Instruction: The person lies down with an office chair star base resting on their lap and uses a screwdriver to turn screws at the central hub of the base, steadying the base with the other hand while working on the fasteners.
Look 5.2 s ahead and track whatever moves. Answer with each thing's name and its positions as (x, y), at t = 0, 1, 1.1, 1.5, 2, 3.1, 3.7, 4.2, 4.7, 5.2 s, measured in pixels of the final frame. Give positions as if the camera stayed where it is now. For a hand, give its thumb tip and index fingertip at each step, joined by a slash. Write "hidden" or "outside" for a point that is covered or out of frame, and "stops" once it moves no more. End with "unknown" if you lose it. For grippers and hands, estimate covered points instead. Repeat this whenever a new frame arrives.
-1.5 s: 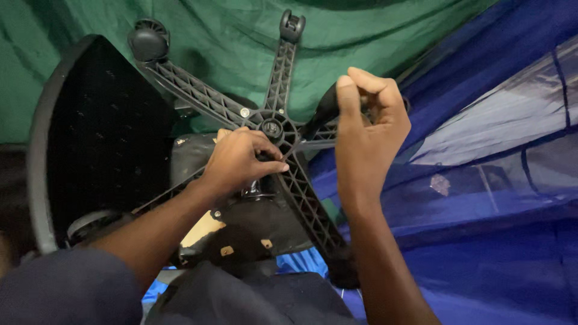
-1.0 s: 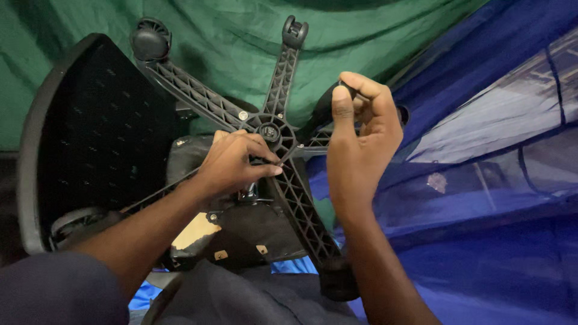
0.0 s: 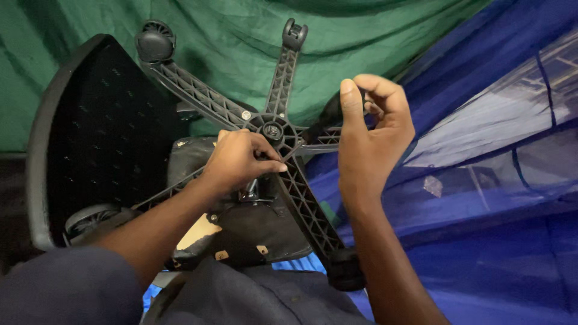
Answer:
black-handled screwdriver: (325, 120) (320, 124) (322, 123) (314, 121) (317, 119) (313, 124) stops
right hand: (347, 81)/(356, 79) (340, 83)/(349, 84) (343, 83)/(350, 82) (329, 81)/(341, 81) (340, 79)/(346, 79) (334, 84)/(342, 85) (341, 87)/(348, 84) (337, 86)/(347, 85) (334, 88)/(343, 85) (338, 86)/(344, 88)

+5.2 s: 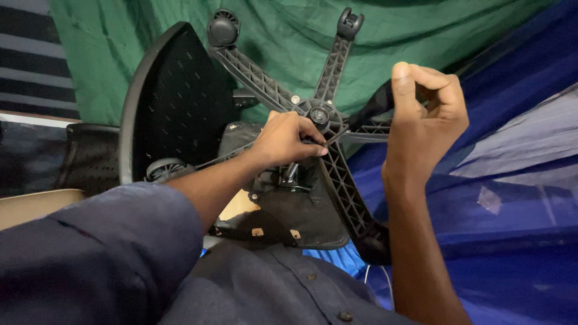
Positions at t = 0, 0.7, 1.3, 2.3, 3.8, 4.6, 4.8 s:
black-handled screwdriver: (369, 109) (367, 105) (369, 103) (373, 106) (369, 97) (370, 104) (371, 98)
right hand: (400, 71)/(405, 74) (400, 61)/(403, 63) (403, 74)/(411, 64) (409, 72)/(415, 67) (403, 57)/(412, 52) (402, 63)/(410, 65) (400, 60)/(409, 53)

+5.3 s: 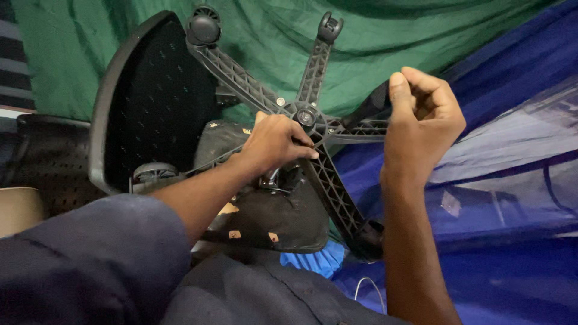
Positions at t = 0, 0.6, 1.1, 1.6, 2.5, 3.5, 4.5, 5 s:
left hand: (315, 157)/(309, 147) (313, 154)/(309, 147) (313, 156)/(309, 145) (311, 155)/(310, 147) (313, 154)/(310, 146) (314, 156)/(307, 148) (314, 156)/(307, 146) (313, 147)/(313, 135)
right hand: (396, 71)/(403, 67) (398, 76)/(404, 65) (409, 87)/(414, 79) (404, 90)/(408, 77) (401, 77)/(414, 67) (404, 80)/(410, 70) (406, 79)/(407, 69) (386, 68)/(405, 66)

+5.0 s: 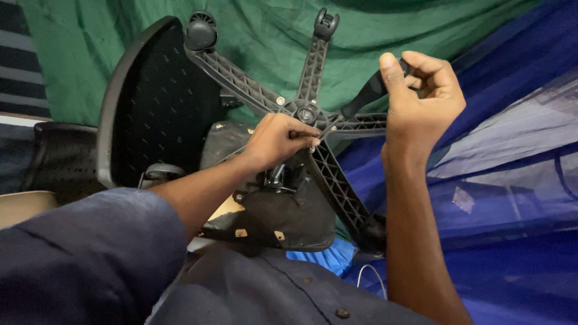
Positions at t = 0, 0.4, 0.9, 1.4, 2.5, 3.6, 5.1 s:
right hand: (386, 59)/(405, 57) (377, 59)/(394, 47) (374, 55)/(379, 46) (380, 55)/(390, 45) (402, 63)/(410, 54) (393, 66)/(400, 55) (377, 67)/(387, 58)

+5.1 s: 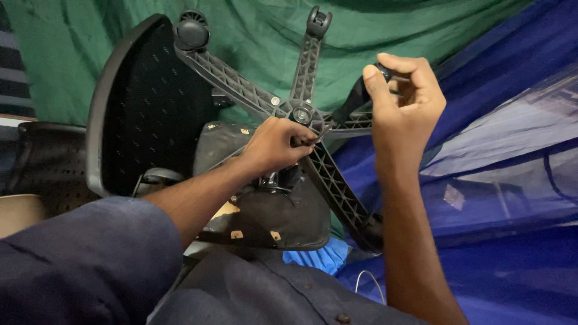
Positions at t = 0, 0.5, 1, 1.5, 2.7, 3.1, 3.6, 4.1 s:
right hand: (368, 69)/(378, 60) (380, 73)/(387, 55) (374, 65)/(377, 60) (373, 55)/(372, 46) (371, 61)/(378, 59) (366, 60)/(372, 65) (373, 63)/(381, 66) (365, 64)/(377, 68)

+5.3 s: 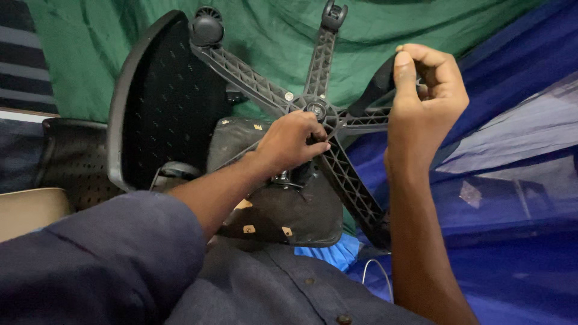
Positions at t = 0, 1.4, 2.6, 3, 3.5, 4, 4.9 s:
right hand: (401, 51)/(405, 48) (397, 68)/(406, 52) (389, 62)/(399, 57) (405, 69)/(406, 60) (395, 61)/(401, 55) (388, 62)/(399, 56) (405, 52)/(404, 46)

